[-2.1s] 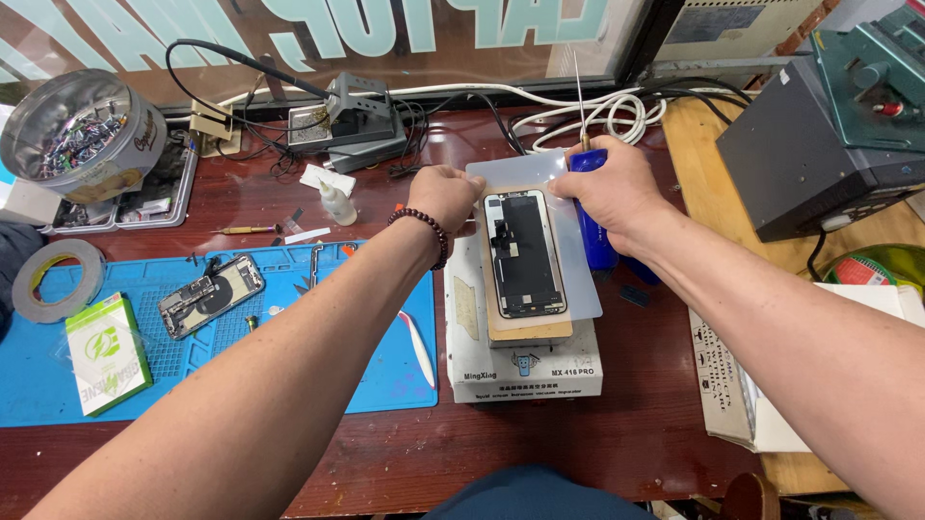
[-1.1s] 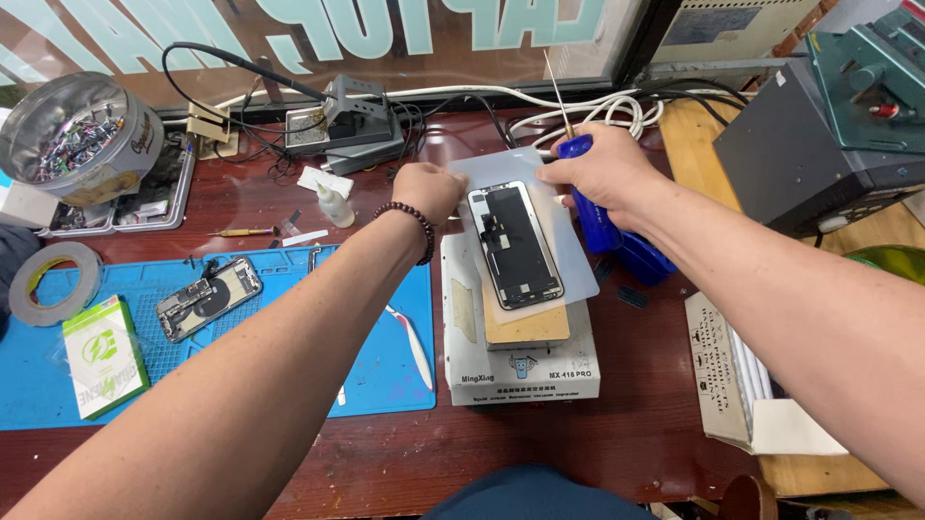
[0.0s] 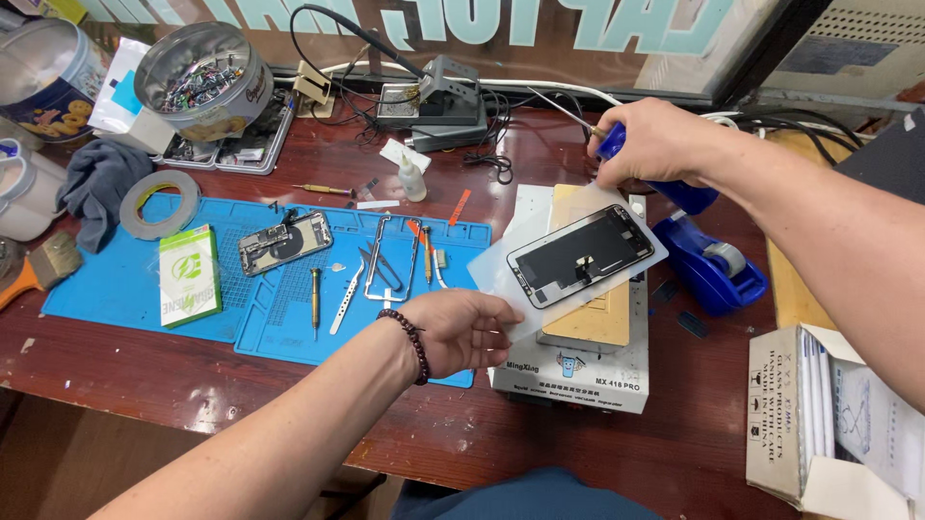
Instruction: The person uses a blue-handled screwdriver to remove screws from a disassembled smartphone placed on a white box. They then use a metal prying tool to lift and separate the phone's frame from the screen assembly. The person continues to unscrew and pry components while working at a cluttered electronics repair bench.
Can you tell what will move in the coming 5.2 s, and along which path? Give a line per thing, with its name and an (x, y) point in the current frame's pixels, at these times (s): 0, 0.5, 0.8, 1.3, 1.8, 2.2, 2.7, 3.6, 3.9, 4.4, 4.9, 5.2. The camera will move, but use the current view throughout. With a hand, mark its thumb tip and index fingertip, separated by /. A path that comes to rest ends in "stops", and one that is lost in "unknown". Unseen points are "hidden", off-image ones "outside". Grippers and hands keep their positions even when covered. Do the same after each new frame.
black phone screen assembly: (580, 256) (589, 268) (592, 271) (594, 250) (596, 254) (591, 250) (604, 262) stops
translucent white silicone sheet: (503, 286) (570, 319) (527, 316) (584, 327) (587, 331) (584, 328) (591, 346) stops
blue-handled tool with thin metal shaft: (653, 168) (726, 295) (702, 293) (676, 211) (669, 212) (655, 208) (705, 349) (671, 420) (694, 419) (715, 382) (705, 325) (696, 319)
left hand: (518, 312)/(518, 315) (507, 240)/(487, 224) (525, 233)/(526, 242) (527, 267)/(529, 266) (526, 271)/(526, 267) (522, 270)/(522, 263) (542, 223)/(528, 224) (557, 225)/(547, 230) (549, 222)/(536, 222) (544, 230)/(535, 226) (535, 235)/(525, 226) (526, 240)/(519, 231)
right hand: (604, 188)/(597, 161) (678, 260)/(681, 240) (668, 252)/(675, 235) (633, 184)/(640, 166) (625, 186)/(632, 170) (616, 185)/(628, 163) (666, 295)/(676, 298) (666, 363)/(654, 372) (661, 363)/(657, 371) (671, 327)/(676, 327) (671, 269)/(666, 257) (673, 265)/(665, 233)

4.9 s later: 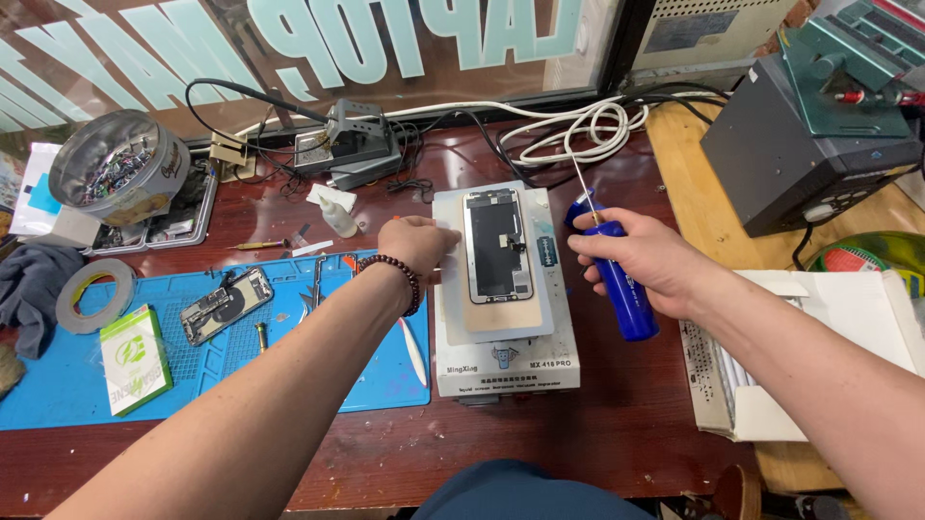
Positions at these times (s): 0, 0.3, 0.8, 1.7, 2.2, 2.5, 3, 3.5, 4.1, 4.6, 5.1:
blue-handled tool with thin metal shaft: (620, 282) (611, 278) (631, 298) (621, 331) (613, 338) (615, 339) (615, 338) (614, 335) (614, 332) (614, 329) (618, 323)
left hand: (459, 237)/(451, 231) (451, 242)/(445, 236) (454, 203)/(441, 187) (608, 232)/(568, 234) (605, 245)/(556, 235) (605, 248)/(557, 238) (607, 248)/(561, 241) (605, 244)/(566, 251) (608, 241)/(563, 244) (605, 237)/(565, 243) (605, 233)/(571, 241)
right hand: (577, 238)/(576, 229) (576, 234)/(570, 208) (576, 246)/(574, 219) (574, 247)/(542, 238) (563, 260)/(534, 244) (568, 261)/(531, 251) (571, 263)/(533, 252) (568, 258)/(535, 243) (568, 257)/(534, 249) (567, 252)/(534, 249) (569, 245)/(535, 251)

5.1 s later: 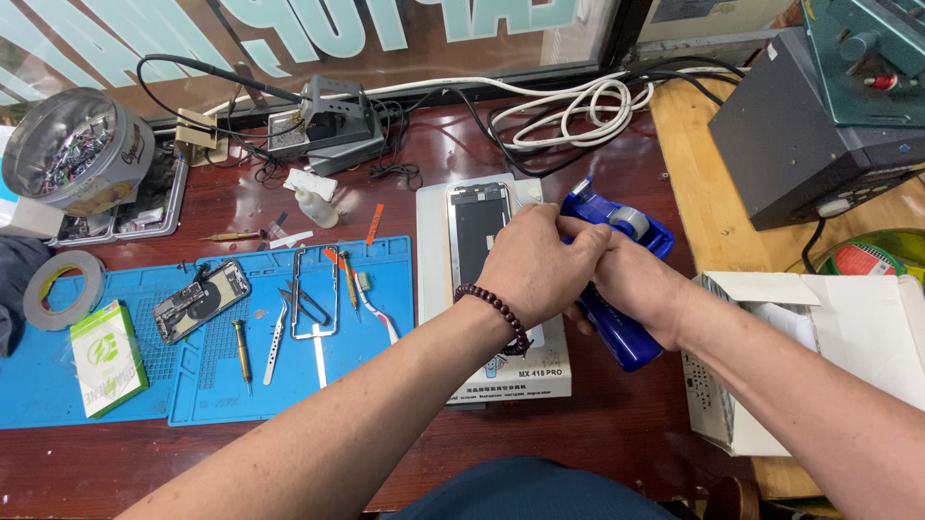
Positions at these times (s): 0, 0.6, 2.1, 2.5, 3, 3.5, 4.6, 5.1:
blue-handled tool with thin metal shaft: (614, 324) (623, 308) (652, 308) (653, 305) (682, 386) (673, 410) (665, 391) (671, 380)
left hand: (604, 228)/(566, 232) (607, 218)/(570, 235) (459, 290)/(447, 294) (445, 227)/(444, 230) (413, 232)/(398, 250) (532, 273)/(516, 234) (548, 363)/(559, 276) (569, 353)/(592, 274)
right hand: (564, 240)/(527, 244) (570, 240)/(534, 239) (606, 356)/(557, 296) (598, 334)/(561, 272) (615, 312)/(627, 263) (609, 343)/(613, 292) (582, 342)/(576, 291) (598, 341)/(575, 301)

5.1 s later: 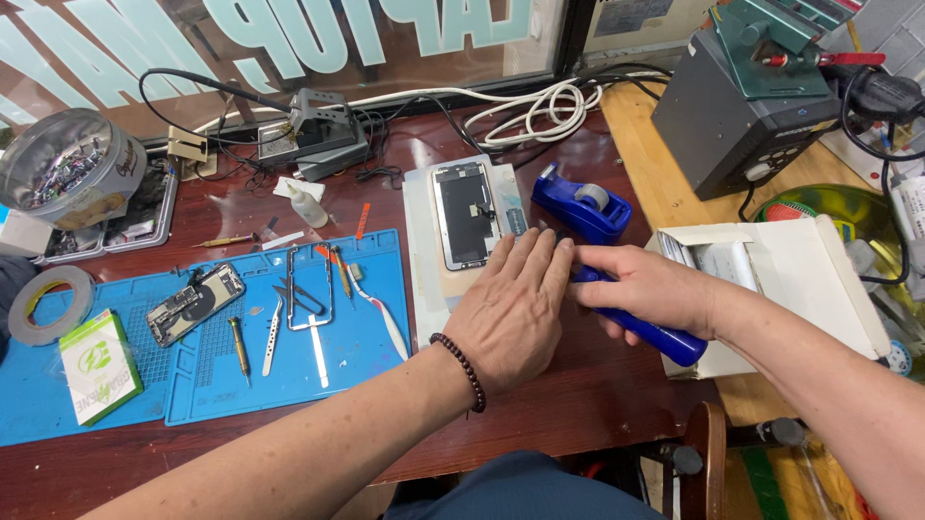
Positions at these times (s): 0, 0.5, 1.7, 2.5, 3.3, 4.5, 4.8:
blue-handled tool with thin metal shaft: (636, 321) (637, 320) (640, 314) (636, 305) stops
left hand: (547, 305)/(560, 234) (564, 315)/(555, 244) (563, 321)/(553, 240) (564, 313)/(552, 235) stops
right hand: (570, 292)/(549, 267) (565, 291)/(547, 269) (565, 287)/(549, 268) (562, 277)/(547, 255) (561, 269)/(546, 249) stops

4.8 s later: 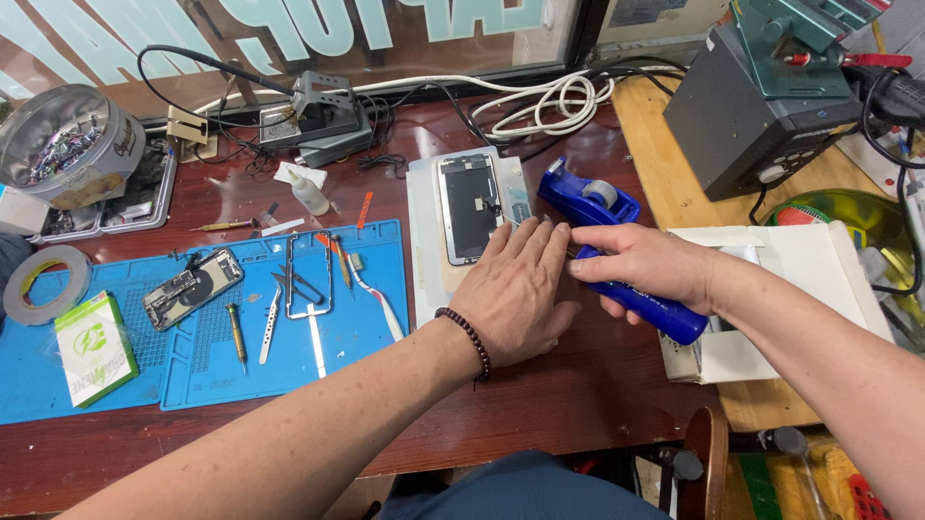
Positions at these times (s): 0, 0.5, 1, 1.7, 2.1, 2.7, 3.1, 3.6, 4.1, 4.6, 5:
blue-handled tool with thin metal shaft: (640, 300) (638, 297) (684, 311) (626, 349) (618, 349) (614, 348) (615, 345) (663, 296) (647, 252) (622, 272) (681, 278)
left hand: (567, 310)/(558, 224) (563, 311)/(555, 224) (558, 283)/(546, 273) (490, 220)/(495, 214) (493, 219)/(492, 214) (489, 220)/(490, 216) (488, 219)/(492, 215) (515, 202)/(520, 198) (474, 193)/(455, 193) (446, 189)/(435, 183) (352, 99)/(365, 113)
right hand: (568, 266)/(553, 242) (565, 266)/(550, 241) (619, 267)/(585, 239) (553, 294)/(548, 270) (545, 299)/(544, 269) (545, 292)/(541, 265) (549, 287)/(543, 262) (577, 280)/(561, 227) (564, 264)/(542, 207) (540, 277)/(524, 221) (595, 264)/(588, 224)

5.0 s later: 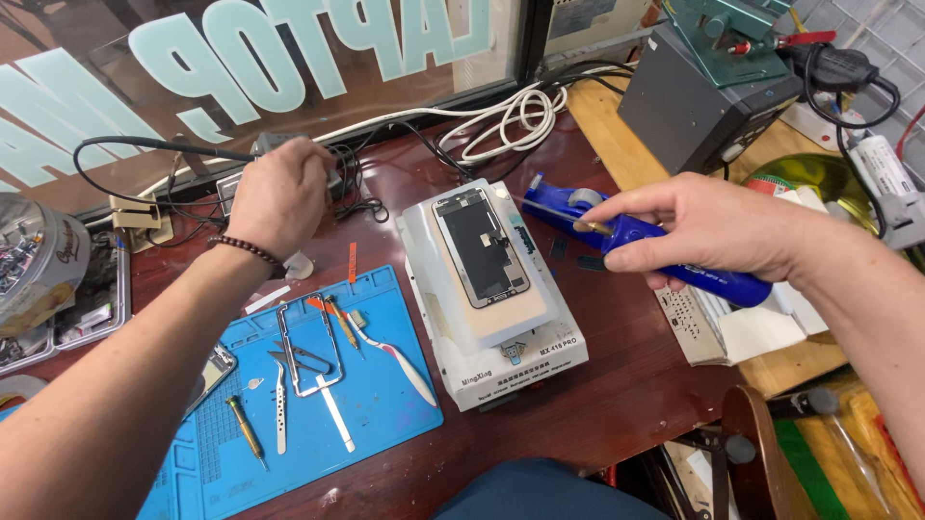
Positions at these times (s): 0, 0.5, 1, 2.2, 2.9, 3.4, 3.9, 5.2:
blue-handled tool with thin metal shaft: (679, 263) (645, 279) (630, 287) (630, 293) (626, 287) (622, 286) (621, 284) (693, 213)
left hand: (318, 148)/(331, 158) (362, 214)/(354, 195) (485, 252)/(475, 236) (471, 251)/(464, 249) (472, 251)/(466, 247) (471, 250)/(465, 244) (473, 252)/(465, 245) (352, 219)/(365, 226)
right hand: (598, 265)/(577, 228) (577, 266)/(548, 235) (559, 273)/(529, 246) (558, 281)/(524, 253) (560, 274)/(523, 247) (555, 272)/(521, 246) (554, 266)/(522, 241) (642, 222)/(589, 213)

